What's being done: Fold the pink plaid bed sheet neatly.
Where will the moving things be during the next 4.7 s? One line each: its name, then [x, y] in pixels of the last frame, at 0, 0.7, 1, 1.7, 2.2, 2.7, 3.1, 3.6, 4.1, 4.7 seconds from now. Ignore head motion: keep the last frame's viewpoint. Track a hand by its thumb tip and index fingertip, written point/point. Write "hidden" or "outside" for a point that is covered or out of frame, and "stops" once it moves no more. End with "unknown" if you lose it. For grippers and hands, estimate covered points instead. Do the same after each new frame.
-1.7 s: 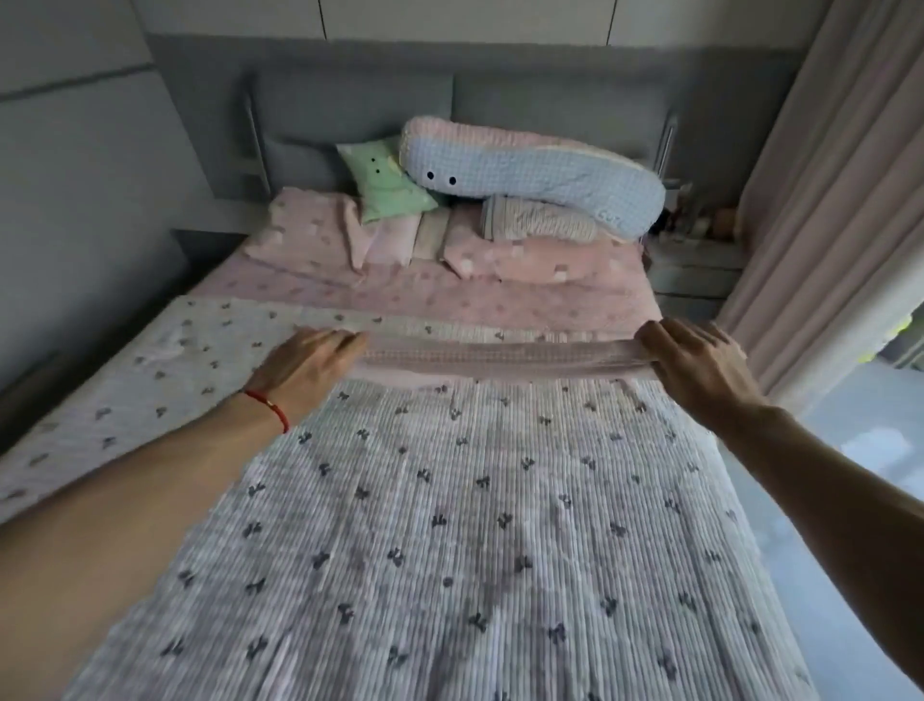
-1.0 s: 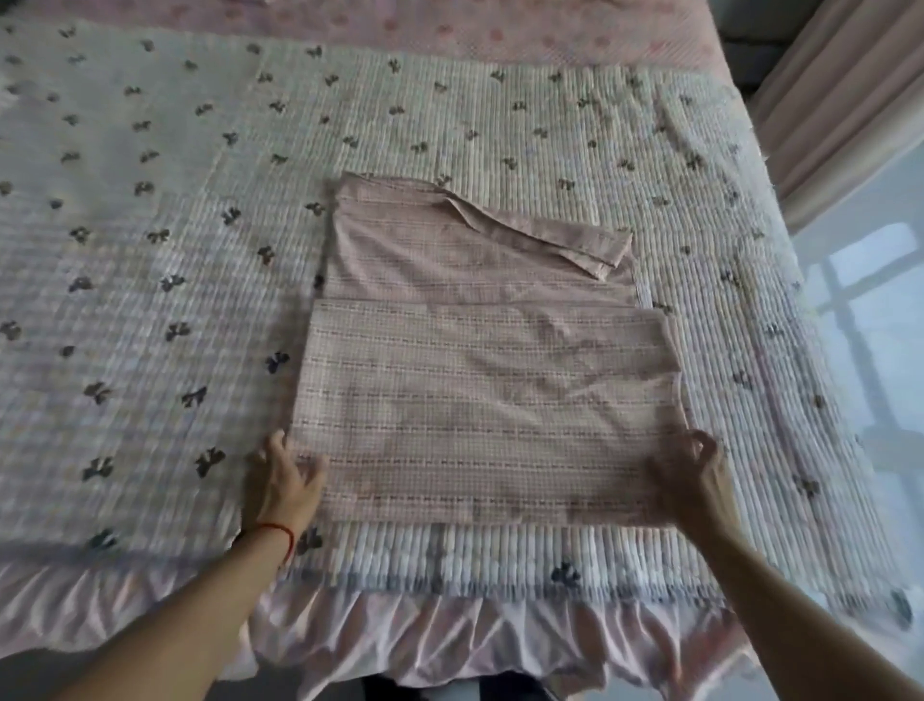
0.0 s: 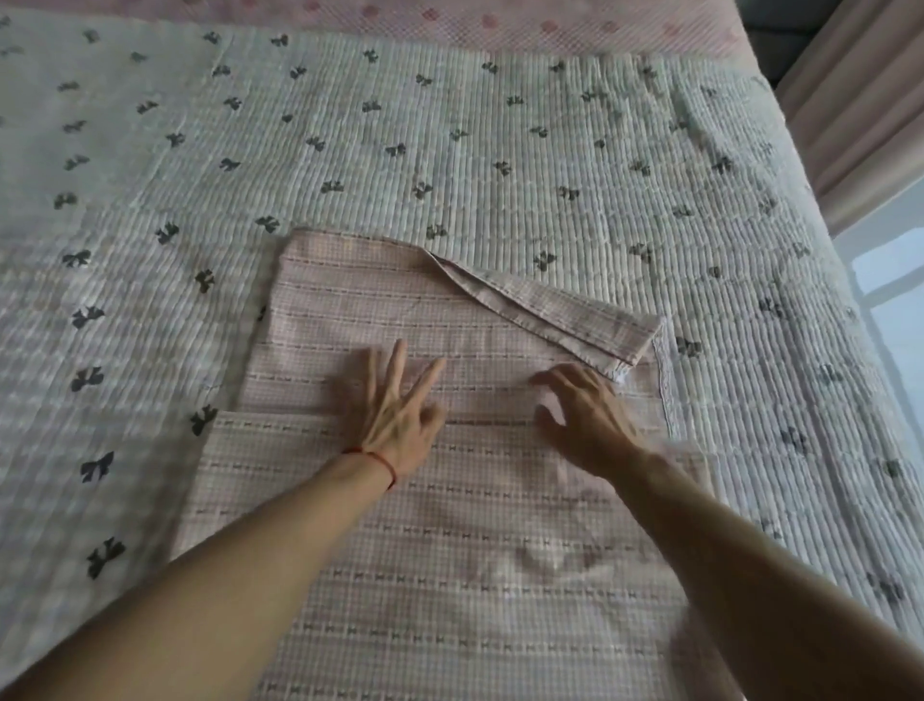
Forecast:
pink plaid bed sheet: [462, 470] [473, 394] [468, 407] [473, 447] [458, 632] [455, 591] [459, 599] [471, 587] [459, 568] [452, 577]
left hand: [438, 404]/[438, 360] [413, 260]/[405, 224] [410, 254]/[403, 217] [307, 254]/[292, 249] [112, 513]/[195, 451] outside/[218, 628] [230, 695]/[258, 587] [344, 451]/[337, 406] [343, 449]/[339, 399] [491, 565]/[494, 496]
right hand: [536, 407]/[527, 387] [549, 282]/[567, 243] [557, 273]/[574, 235] [635, 246]/[672, 253] [805, 517]/[770, 467] outside/[680, 687] [655, 675]/[654, 619] [624, 517]/[668, 461] [629, 513]/[688, 462] [700, 608]/[684, 608]

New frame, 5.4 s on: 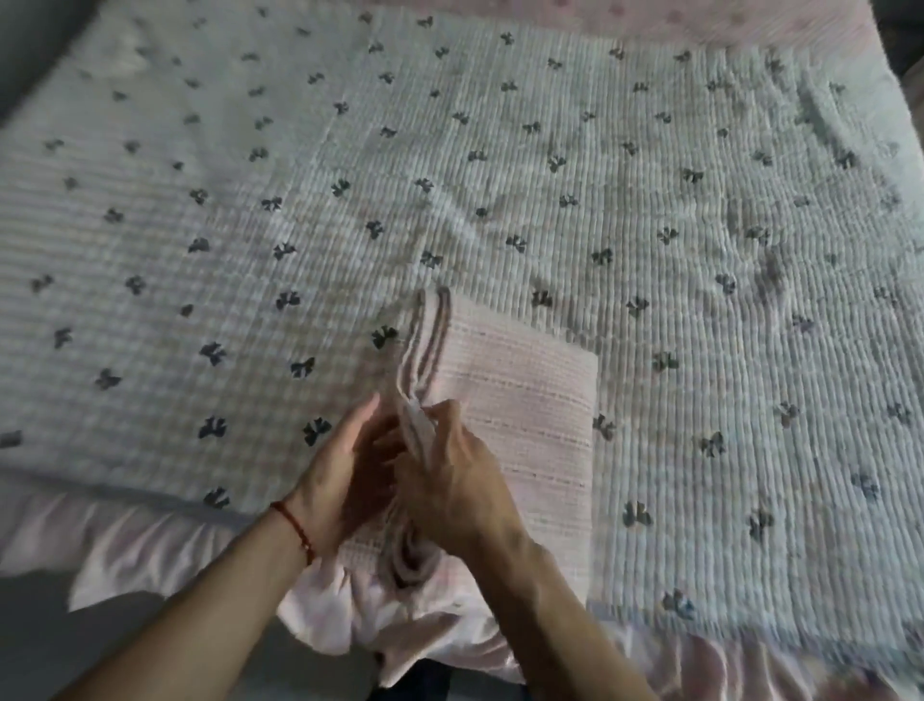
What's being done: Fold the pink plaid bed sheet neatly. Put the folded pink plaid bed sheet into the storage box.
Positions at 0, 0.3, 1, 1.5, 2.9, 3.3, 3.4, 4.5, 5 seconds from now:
pink plaid bed sheet: [498, 448] [467, 456] [477, 464] [471, 452] hidden hidden hidden outside outside
left hand: [391, 396]/[435, 425] [409, 427]/[402, 417] [419, 392]/[381, 376] [431, 403]/[381, 385] unknown
right hand: [411, 448]/[413, 421] [449, 475]/[445, 437] [498, 380]/[528, 339] [499, 384]/[527, 347] unknown

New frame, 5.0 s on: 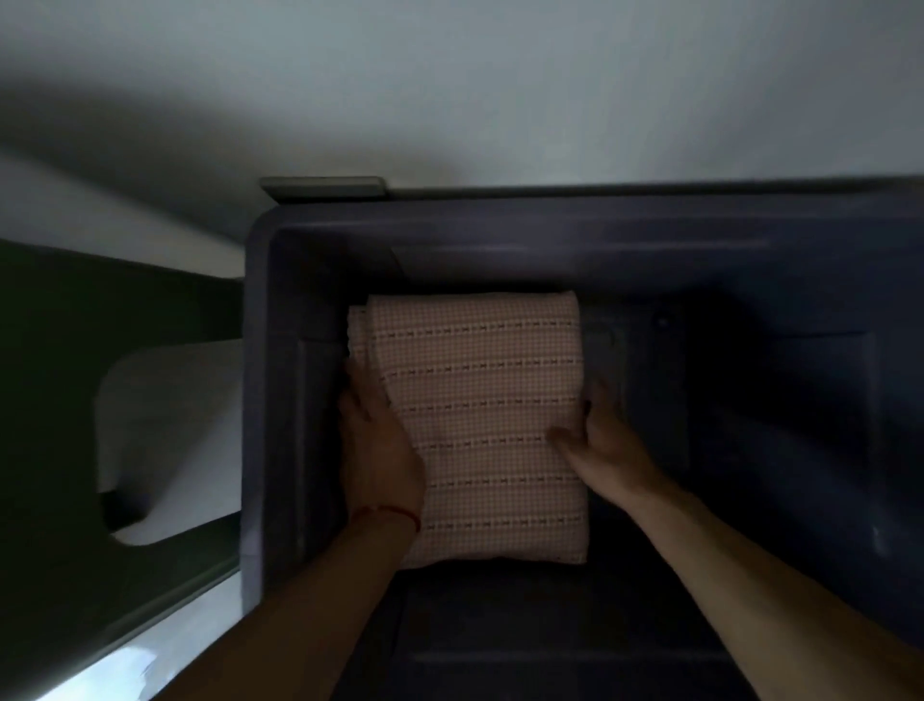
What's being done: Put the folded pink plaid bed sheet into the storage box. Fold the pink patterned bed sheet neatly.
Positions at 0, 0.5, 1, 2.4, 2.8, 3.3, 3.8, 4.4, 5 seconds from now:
left hand: [396, 427]/[356, 365] [421, 396]/[423, 342] [413, 483]/[419, 400] unknown
right hand: [542, 429]/[571, 376] [521, 489]/[496, 359] [539, 516]/[509, 405] unknown

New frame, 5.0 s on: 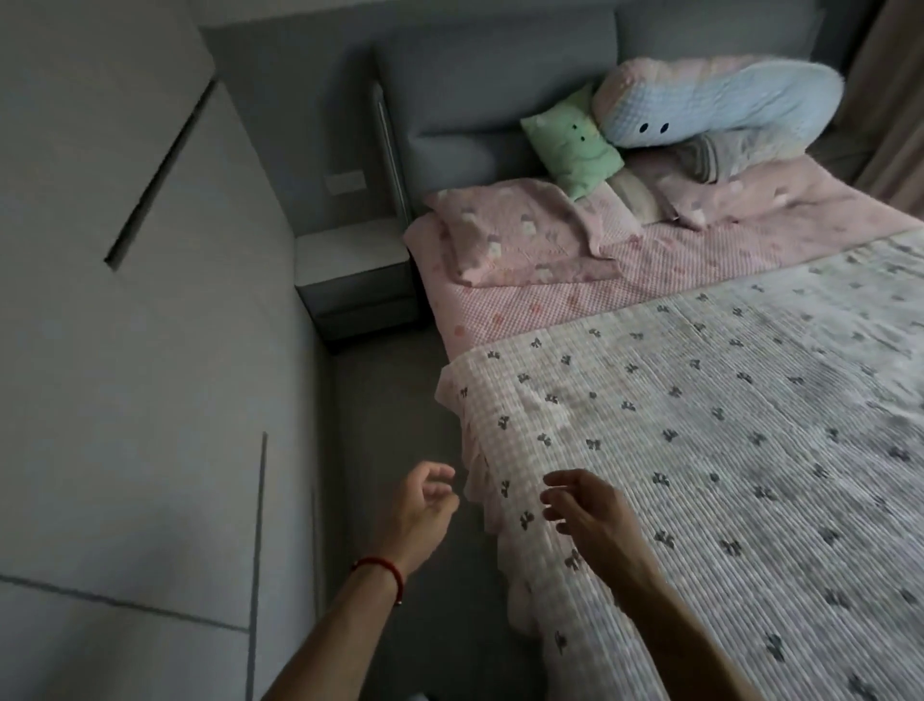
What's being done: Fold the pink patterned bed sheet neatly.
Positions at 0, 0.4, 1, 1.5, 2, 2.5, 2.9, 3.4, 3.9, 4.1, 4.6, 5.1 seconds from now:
bow-patterned quilted sheet with pink ruffle: [736, 455] [736, 455] [736, 455] [736, 455] [658, 424] [810, 540] [834, 552] [905, 465] stops
left hand: [452, 492]/[455, 472] [462, 341]/[467, 337] [494, 350]/[488, 328] [500, 375]/[492, 339] [501, 377]/[504, 377] [644, 614]/[644, 616] [619, 666]/[627, 685] outside unknown
right hand: [550, 491]/[545, 482] [547, 364]/[548, 355] [503, 390]/[552, 373] [514, 411]/[553, 385] [528, 398]/[531, 403] [642, 628]/[619, 604] outside outside unknown

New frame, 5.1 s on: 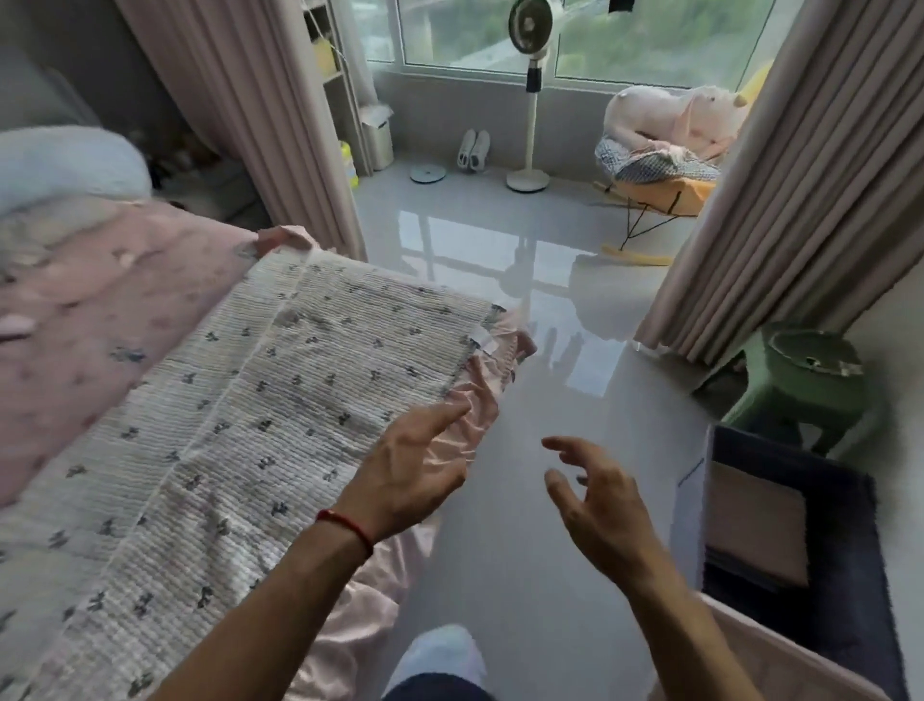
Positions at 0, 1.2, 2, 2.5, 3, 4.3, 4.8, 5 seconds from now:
bow-patterned quilted sheet with pink ruffle: [231, 463] [231, 463] [231, 463] [283, 274] [290, 247] [373, 284] [384, 319] [382, 333]
left hand: [469, 463]/[470, 403] [467, 160]/[459, 153] [336, 204]/[327, 207] [316, 229]/[310, 237] [291, 245]/[294, 253] [431, 284]/[421, 287] [460, 316]/[448, 312] [462, 331]/[452, 327]
right hand: [545, 474]/[542, 439] [489, 158]/[480, 160] [345, 212]/[333, 219] [312, 229]/[309, 233] [336, 219]/[331, 216] [472, 251]/[466, 244] [497, 270]/[494, 266] [500, 296]/[495, 297]

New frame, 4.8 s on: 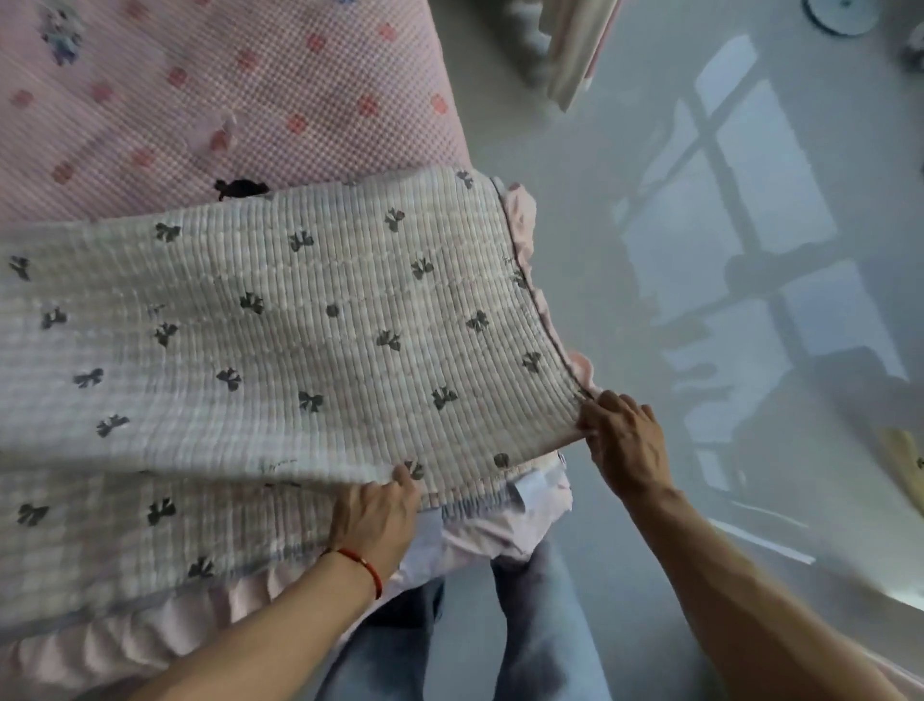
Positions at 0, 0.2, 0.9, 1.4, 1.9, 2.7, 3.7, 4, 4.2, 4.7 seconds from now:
bow-patterned quilted sheet with pink ruffle: [260, 383] [288, 368] [321, 380] [263, 389] [214, 406] [164, 430] [60, 465] [18, 472] [22, 466] [23, 442]
left hand: [393, 494]/[403, 447] [395, 494]/[407, 453] [413, 528]/[436, 516] [330, 504]/[346, 470] [219, 510]/[193, 502] [221, 562]/[215, 553] [33, 563]/[59, 557] [31, 600]/[43, 603] outside/[2, 576] outside/[15, 547]
right hand: [592, 438]/[589, 434] [557, 461]/[555, 446] [572, 458]/[580, 463] [419, 458]/[429, 408] [412, 455]/[424, 409] [293, 528]/[296, 476] [174, 602]/[151, 517] [83, 556]/[92, 481] [112, 547]/[123, 467] [148, 528]/[151, 451]

